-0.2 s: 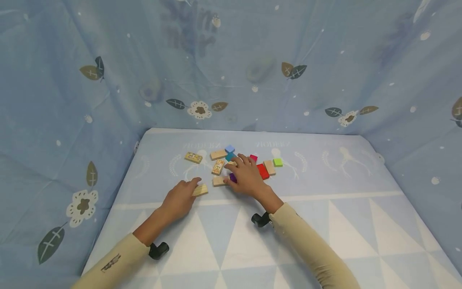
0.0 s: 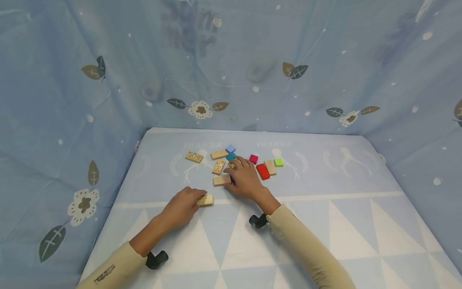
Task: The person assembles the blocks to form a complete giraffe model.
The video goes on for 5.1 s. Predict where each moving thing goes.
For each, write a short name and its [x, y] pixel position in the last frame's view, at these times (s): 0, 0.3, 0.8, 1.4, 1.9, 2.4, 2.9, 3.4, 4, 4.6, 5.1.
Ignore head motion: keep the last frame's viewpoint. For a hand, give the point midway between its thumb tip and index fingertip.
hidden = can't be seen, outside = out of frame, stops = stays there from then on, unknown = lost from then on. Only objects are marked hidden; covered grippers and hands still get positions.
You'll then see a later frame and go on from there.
striped wooden block: [205, 200] [212, 214] [214, 217] [213, 216] [213, 216] [214, 215] stops
plain wooden block: [222, 181] [222, 181] [221, 181] [216, 193] [214, 201] stops
dark purple block: [246, 184] [246, 184] [246, 184] [246, 184] [246, 184] [239, 183] [241, 184] [241, 188] [240, 192] [234, 200] [231, 201]
left hand: [201, 200] [207, 215] [210, 218] [207, 206] stops
right hand: [222, 178] [222, 181] [221, 181] [217, 194] [215, 202] [233, 184] [239, 185] [239, 190] [236, 193] [230, 202] [227, 203]

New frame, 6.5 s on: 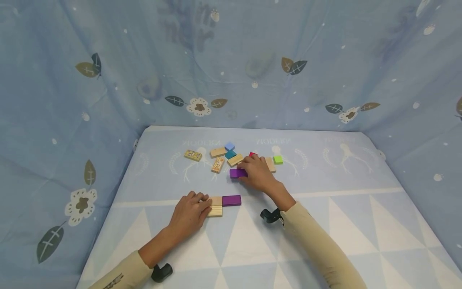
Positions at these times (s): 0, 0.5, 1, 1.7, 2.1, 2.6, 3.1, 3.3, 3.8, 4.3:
bright purple block: [238, 173] [238, 188] [234, 208] stops
plain wooden block: [246, 165] [246, 165] [246, 165] [246, 165] [246, 165] [246, 165] [244, 169] [245, 174] [247, 182] [240, 210]
right hand: [236, 174] [236, 192] [232, 210] [227, 210] [227, 209] [238, 179] [244, 169] [241, 174] [243, 183] [237, 211]

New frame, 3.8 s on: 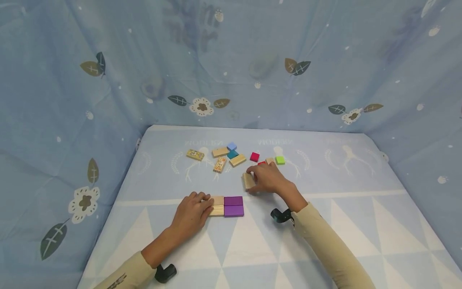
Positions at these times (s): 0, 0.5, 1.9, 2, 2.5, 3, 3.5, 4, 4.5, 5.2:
plain wooden block: [249, 182] [242, 210] [240, 224] stops
lime green square block: [280, 161] [280, 161] [280, 161] [280, 161] [280, 161] [282, 163] [274, 180] [251, 223] [245, 244] [244, 242]
right hand: [245, 184] [239, 211] [237, 230] [239, 223] [278, 163] [282, 164] [273, 184] [250, 227] [244, 246] [243, 247]

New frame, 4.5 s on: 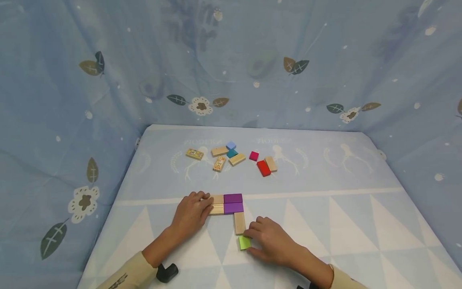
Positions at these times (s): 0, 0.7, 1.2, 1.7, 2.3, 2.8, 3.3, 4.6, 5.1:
wooden block with printed pattern: [194, 154] [194, 154] [194, 154] [194, 154] [197, 156] [192, 162] [193, 193] [204, 229] [207, 228]
left hand: [210, 205] [210, 205] [211, 205] [208, 193] [193, 156] [187, 164] [190, 194] [195, 237] [199, 235]
right hand: [244, 245] [243, 245] [239, 236] stops

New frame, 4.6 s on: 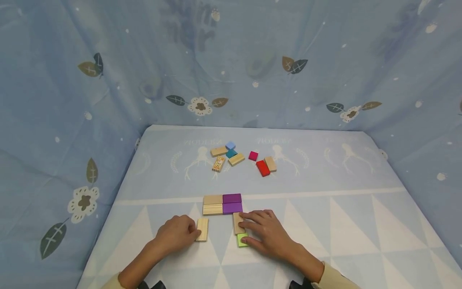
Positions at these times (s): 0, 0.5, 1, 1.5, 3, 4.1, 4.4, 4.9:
light blue square block: [230, 146] [230, 146] [230, 146] [230, 146] [223, 152] [204, 241] [206, 240] [208, 240]
left hand: [193, 237] [197, 236] [199, 233] [198, 190] [220, 153] [203, 236] [205, 235] [207, 235]

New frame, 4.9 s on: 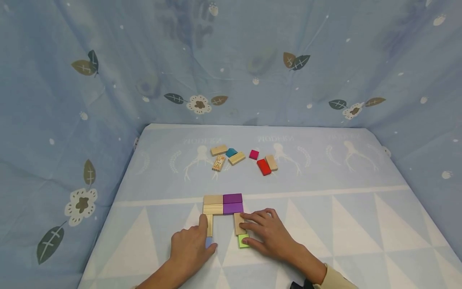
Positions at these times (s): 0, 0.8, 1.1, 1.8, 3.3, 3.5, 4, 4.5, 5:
wooden block with orange pattern: [219, 163] [219, 163] [219, 163] [218, 164] [248, 189] [248, 191] [249, 194] stops
right hand: [239, 235] [239, 235] [239, 232] [219, 165] [246, 192] [247, 194] [247, 198] stops

